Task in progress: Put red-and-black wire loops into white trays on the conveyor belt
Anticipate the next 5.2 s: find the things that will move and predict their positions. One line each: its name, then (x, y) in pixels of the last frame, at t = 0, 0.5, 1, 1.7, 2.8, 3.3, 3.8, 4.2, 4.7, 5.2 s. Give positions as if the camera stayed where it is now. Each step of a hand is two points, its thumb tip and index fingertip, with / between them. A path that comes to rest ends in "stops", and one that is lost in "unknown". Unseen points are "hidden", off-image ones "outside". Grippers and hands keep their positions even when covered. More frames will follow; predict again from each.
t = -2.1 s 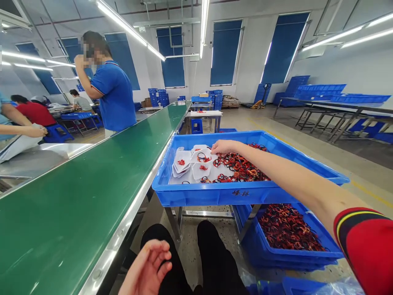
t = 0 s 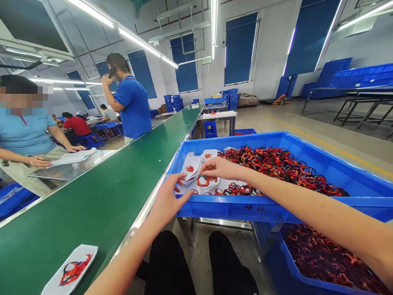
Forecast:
white plastic tray: (206, 183) (206, 183) (206, 183) (212, 176) (166, 168) (116, 226) (116, 226) (116, 226) (116, 226) hidden
white plastic tray: hidden hidden hidden hidden (212, 177) (212, 177) (212, 177) (212, 177) (213, 172) (190, 173)
red-and-black wire loop: (203, 180) (187, 167) (189, 168) (213, 177) (169, 166) (118, 220) (118, 220) (118, 220) hidden hidden
red-and-black wire loop: hidden hidden hidden hidden (225, 153) (219, 161) (215, 166) (210, 178) (211, 173) (189, 174)
left hand: (192, 191)/(188, 177) (184, 168)/(189, 167) (183, 165)/(191, 168) (207, 180)/(202, 184) (155, 179)/(147, 188) unknown
right hand: (201, 176)/(199, 177) (203, 165)/(204, 170) (196, 168)/(194, 170) (217, 170)/(216, 171) (224, 151)/(228, 155) (221, 159)/(224, 163) (216, 163)/(219, 169) (217, 171)/(217, 172) (221, 169)/(222, 170) (203, 162)/(205, 171)

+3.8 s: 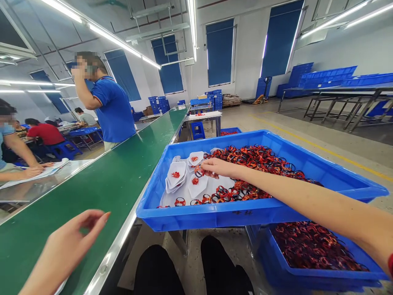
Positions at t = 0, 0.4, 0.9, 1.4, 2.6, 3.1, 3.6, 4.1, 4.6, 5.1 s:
white plastic tray: (197, 184) (197, 184) (197, 179) (167, 188) (51, 282) stops
red-and-black wire loop: (200, 171) (196, 183) (196, 179) (168, 186) outside outside outside outside hidden hidden
red-and-black wire loop: hidden hidden hidden hidden (193, 178) (194, 180) (164, 169) (166, 169) (180, 171) (180, 171)
left hand: (111, 217)/(105, 218) (168, 198)/(167, 202) (172, 192)/(170, 195) (171, 191)/(175, 187) unknown
right hand: (200, 169)/(205, 174) (203, 175)/(204, 176) (207, 173)/(208, 174) (187, 169)/(189, 177) (190, 183)/(190, 182) (190, 187)/(192, 186) (196, 207)/(190, 203) (200, 206)/(194, 207) (201, 202)/(196, 203) (202, 200)/(197, 201)

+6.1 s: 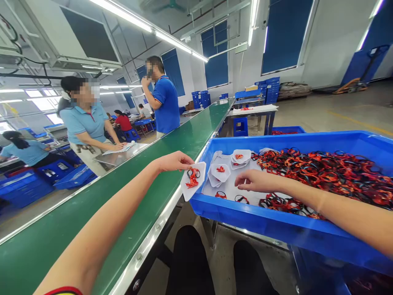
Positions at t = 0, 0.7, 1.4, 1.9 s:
white plastic tray: (193, 180) (77, 284) outside outside
red-and-black wire loop: (193, 175) (141, 232) (111, 262) (104, 274)
left hand: (194, 169)/(197, 170) (145, 217)/(149, 210) (97, 261)/(104, 263) (98, 266)/(96, 281)
right hand: (239, 188)/(236, 188) (154, 215)/(156, 220) (128, 243)/(129, 249) (120, 252)/(121, 258)

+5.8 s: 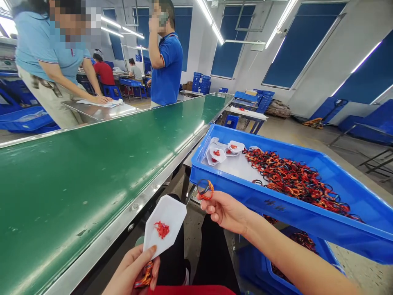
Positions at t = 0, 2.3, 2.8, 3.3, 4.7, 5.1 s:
bunch of red-and-black wire loops: (144, 276) (174, 243) hidden hidden hidden hidden
red-and-black wire loop: hidden hidden hidden hidden (246, 151) (233, 144)
left hand: (158, 243)/(156, 271) (188, 209)/(198, 220) outside (261, 251)/(258, 261) (251, 159)/(247, 147) (232, 143)/(236, 142)
right hand: (202, 195)/(198, 197) (251, 232)/(234, 199) outside (290, 185)/(280, 178) (249, 166)/(242, 165) (239, 174)/(236, 175)

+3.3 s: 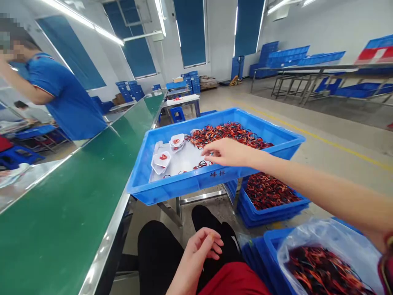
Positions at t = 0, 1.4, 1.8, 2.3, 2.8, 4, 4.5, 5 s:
white plastic tray: (162, 158) (162, 158) (162, 158) (162, 158) (162, 159) (123, 160) hidden hidden
red-and-black wire loop: hidden (163, 156) (150, 157) (149, 156) (150, 150) (126, 154) hidden hidden
red-and-black wire loop: hidden hidden (186, 169) (186, 167) (187, 165) (177, 146) (175, 152) (172, 157)
left hand: (214, 231)/(221, 238) (170, 161)/(163, 151) (147, 157)/(153, 152) (144, 156)/(154, 152) (156, 148)/(154, 148) (117, 176)/(124, 170) unknown
right hand: (210, 161)/(204, 158) (185, 160)/(183, 160) (187, 168)/(186, 169) (186, 164)/(187, 167) (188, 163)/(187, 165) (176, 148)/(174, 149) (175, 154)/(173, 155) (173, 157)/(172, 159)

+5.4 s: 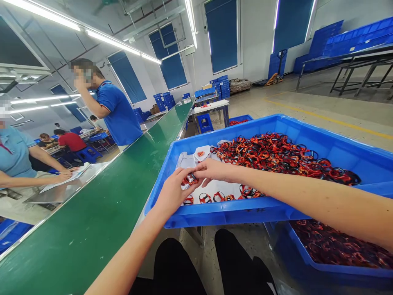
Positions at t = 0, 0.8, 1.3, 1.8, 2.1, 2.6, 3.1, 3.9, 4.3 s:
red-and-black wire loop: (191, 178) (169, 180) (169, 179) (161, 175) (161, 171) (161, 174) (165, 175) (185, 177) (186, 170)
left hand: (199, 185)/(198, 170) (172, 186)/(174, 172) (167, 179)/(173, 170) (156, 172)/(169, 168) (161, 174)/(163, 167) (169, 178)/(163, 170) (172, 174)/(166, 170) (182, 172)/(179, 171) (178, 170)/(177, 171)
right hand: (192, 176)/(192, 180) (207, 198)/(201, 193) (209, 198)/(205, 199) (209, 197)/(205, 197) (210, 196)/(205, 196) (210, 196)/(205, 196) (210, 197)/(206, 197) (209, 194)/(207, 194) (209, 190)/(208, 191)

